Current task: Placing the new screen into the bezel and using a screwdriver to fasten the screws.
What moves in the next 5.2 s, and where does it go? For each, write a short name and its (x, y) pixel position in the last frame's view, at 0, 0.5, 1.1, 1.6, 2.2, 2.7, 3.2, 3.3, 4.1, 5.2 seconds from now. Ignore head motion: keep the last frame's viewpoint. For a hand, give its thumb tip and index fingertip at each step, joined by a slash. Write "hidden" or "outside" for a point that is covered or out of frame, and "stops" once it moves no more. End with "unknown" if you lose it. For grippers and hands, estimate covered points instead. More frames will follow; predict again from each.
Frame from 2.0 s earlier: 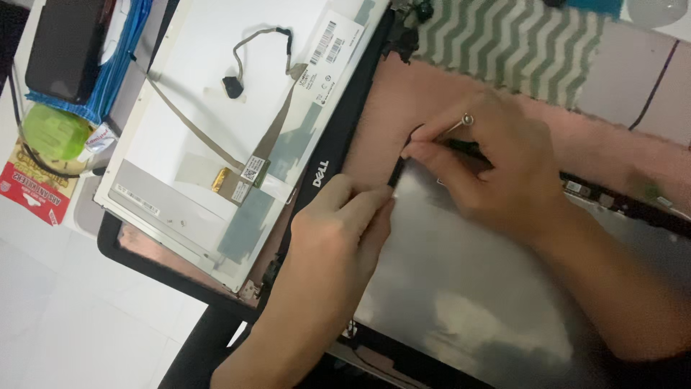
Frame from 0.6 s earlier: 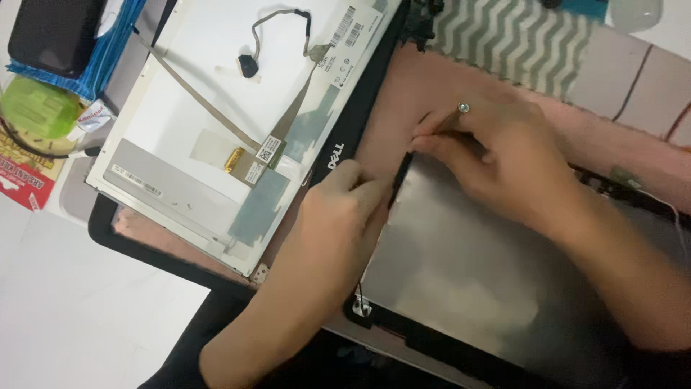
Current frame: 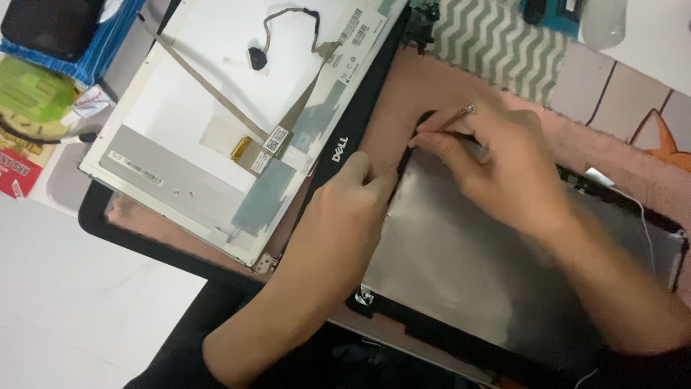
small silver screwdriver: (450, 120) (460, 147) (455, 148) (463, 148) (468, 150) (448, 169) (452, 180) (448, 186) (442, 194) (443, 197)
thin black antenna wire: (373, 341) hidden hidden (370, 336) (391, 338) (399, 326) (403, 343) (441, 349) (450, 352) (434, 346)
left hand: (348, 214)/(367, 211) (351, 212)/(374, 211) (381, 200)/(392, 192) (356, 219)/(387, 198) (343, 242)/(380, 234) (365, 247)/(380, 251) (359, 231)/(351, 252) (362, 231)/(354, 251) (358, 238)/(355, 255) (337, 255)/(347, 270)
right hand: (422, 136)/(420, 135) (439, 146)/(442, 150) (438, 146)/(437, 146) (443, 146)/(445, 148) (440, 146)/(442, 149) (415, 177)/(413, 170) (431, 185)/(429, 180) (425, 188)/(427, 184) (418, 190)/(422, 190) (415, 189)/(417, 191)

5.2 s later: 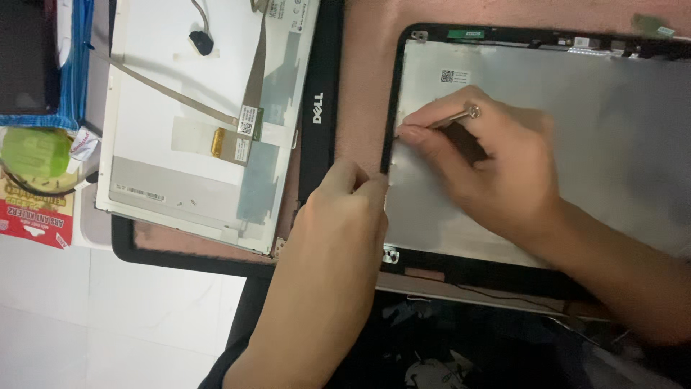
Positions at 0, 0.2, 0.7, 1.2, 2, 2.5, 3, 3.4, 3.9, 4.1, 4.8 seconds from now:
small silver screwdriver: (441, 123) (445, 120) (429, 150) (425, 151) (423, 157) (408, 157) (417, 170) (423, 165) (426, 155) (422, 159) (419, 164)
thin black antenna wire: (475, 290) (474, 289) (455, 289) (434, 286) (431, 285) (418, 292) (403, 301) (401, 300) stops
left hand: (348, 222)/(361, 235) (339, 229)/(353, 237) (355, 222)/(364, 231) (366, 216)/(362, 244) (359, 225)/(349, 253) (361, 241)/(365, 246) (360, 252)/(371, 254) (363, 249)/(373, 249) (359, 254)/(356, 274) (361, 252)/(370, 251) (358, 254)/(377, 220)
right hand: (405, 124)/(409, 127) (414, 127)/(416, 123) (393, 166)/(398, 160) (390, 165)/(394, 162) (395, 166)/(391, 174) (383, 172)/(385, 178) (389, 185)/(389, 184) (393, 176)/(395, 176) (398, 167)/(402, 162) (391, 172)/(397, 168) (391, 172)/(391, 175)

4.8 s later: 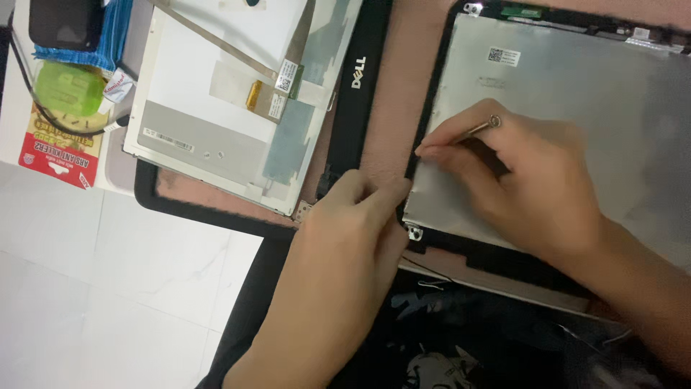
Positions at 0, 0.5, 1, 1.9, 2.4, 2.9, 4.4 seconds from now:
left hand: (386, 223)/(409, 191) (396, 202)/(394, 209) (390, 214)/(380, 233) (362, 234)/(387, 231) (340, 233)/(382, 227) (335, 220)/(395, 214) (397, 225)/(403, 216)

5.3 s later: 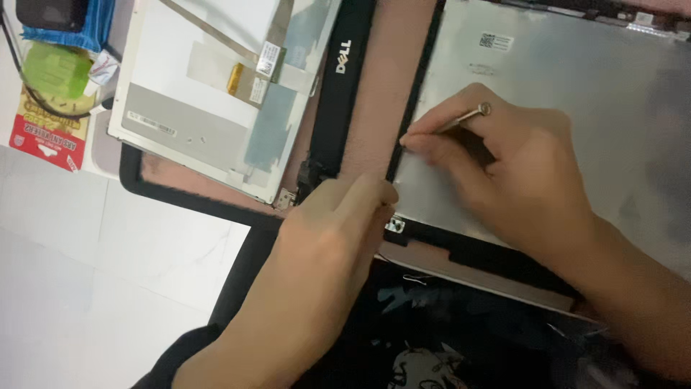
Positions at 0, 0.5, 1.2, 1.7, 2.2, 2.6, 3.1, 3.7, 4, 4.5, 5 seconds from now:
small silver screwdriver: (449, 125) (448, 123) (450, 124) (453, 122) (442, 171) (428, 182) (426, 186) (424, 198) (425, 197) (423, 191) (425, 190)
thin black antenna wire: (397, 265) (400, 267) (396, 268) (389, 271) (384, 271) (385, 271) (386, 271) (386, 271) (387, 272) (387, 273) (396, 263)
left hand: (377, 214)/(387, 216) (372, 240)/(380, 244) (357, 251)/(371, 258) (363, 253)/(366, 264) (359, 256)/(357, 266) (363, 257)/(364, 259) (361, 254)/(359, 264) (358, 255)/(360, 264) (374, 258)/(368, 255) (372, 263)/(367, 240) (369, 274)/(377, 267)
right hand: (413, 137)/(418, 133) (411, 134)/(417, 133) (415, 131)/(421, 135) (419, 133)/(423, 131) (413, 191)/(416, 192) (396, 199)/(399, 194) (397, 203)/(392, 194) (393, 211)/(388, 206) (394, 212)/(387, 206) (393, 208)/(389, 200) (393, 211)/(393, 202)

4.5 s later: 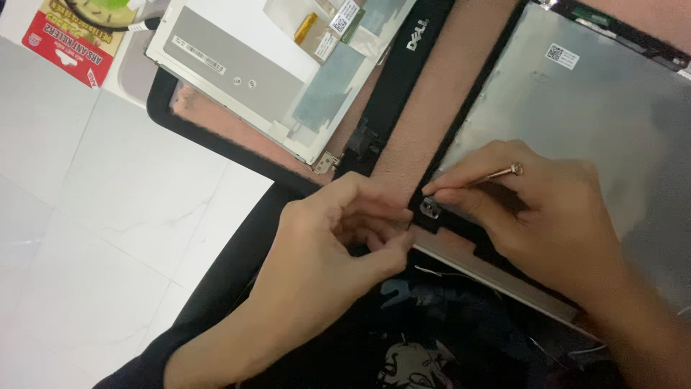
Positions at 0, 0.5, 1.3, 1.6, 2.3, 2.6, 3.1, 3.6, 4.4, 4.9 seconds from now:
small silver screwdriver: (475, 180) (476, 181) (526, 266) (503, 267) (459, 270) (463, 281) (465, 289) (477, 273) (495, 249) (506, 258)
thin black antenna wire: (425, 253) (430, 247) (438, 253) (423, 242) (426, 231) (428, 227) (427, 228) (425, 226) (463, 212) (452, 222)
left hand: (412, 241)/(409, 218) (399, 254)/(412, 247) (400, 229)/(408, 221) (393, 224)/(405, 218) (387, 232)/(406, 223) (394, 230)/(408, 226) (392, 238)/(416, 223) (387, 231)/(414, 218) (388, 234)/(413, 219) (402, 243)/(420, 219)
right hand: (439, 192)/(438, 184) (439, 195)/(440, 187) (505, 265)/(476, 229) (428, 259)/(435, 236) (447, 254)/(445, 234) (463, 254)/(450, 229) (444, 243)/(443, 230) (444, 241)/(443, 228) (455, 199)/(457, 205) (463, 221)/(453, 235)

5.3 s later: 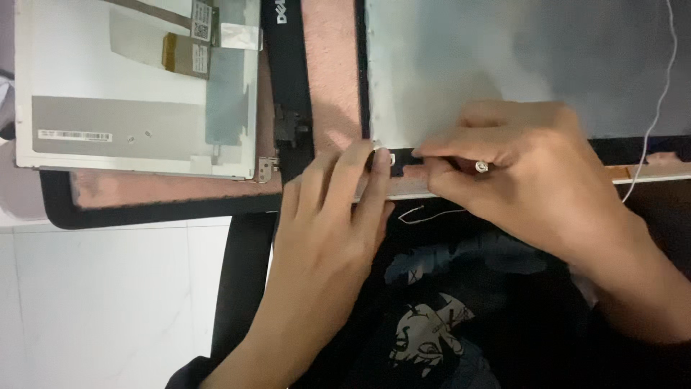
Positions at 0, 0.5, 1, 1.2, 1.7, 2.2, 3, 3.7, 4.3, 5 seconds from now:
small silver screwdriver: (478, 165) (501, 163) (524, 160) (541, 187) (537, 204) (571, 172) hidden hidden (596, 175) hidden
thin black antenna wire: (416, 156) (411, 156) (438, 139) (448, 148) (457, 163) (482, 148) (501, 151) (520, 147) (538, 147) (531, 153)
left hand: (388, 198)/(384, 152) (375, 195)/(393, 154) (394, 188)/(404, 157) (415, 186)/(417, 151) (422, 191)/(431, 154) (435, 189)/(430, 157) (466, 171)/(460, 145) (495, 163)/(503, 139) (516, 168)/(533, 143) (501, 159)/(531, 142)
right hand: (429, 158)/(416, 158) (432, 139)/(482, 175) (477, 132)/(458, 132) (489, 175)/(471, 152) (498, 166)/(489, 166) (525, 170)/(495, 136) (547, 160)/(520, 148) (569, 159)/(534, 141) (574, 157)/(550, 145) (575, 166)/(548, 150)

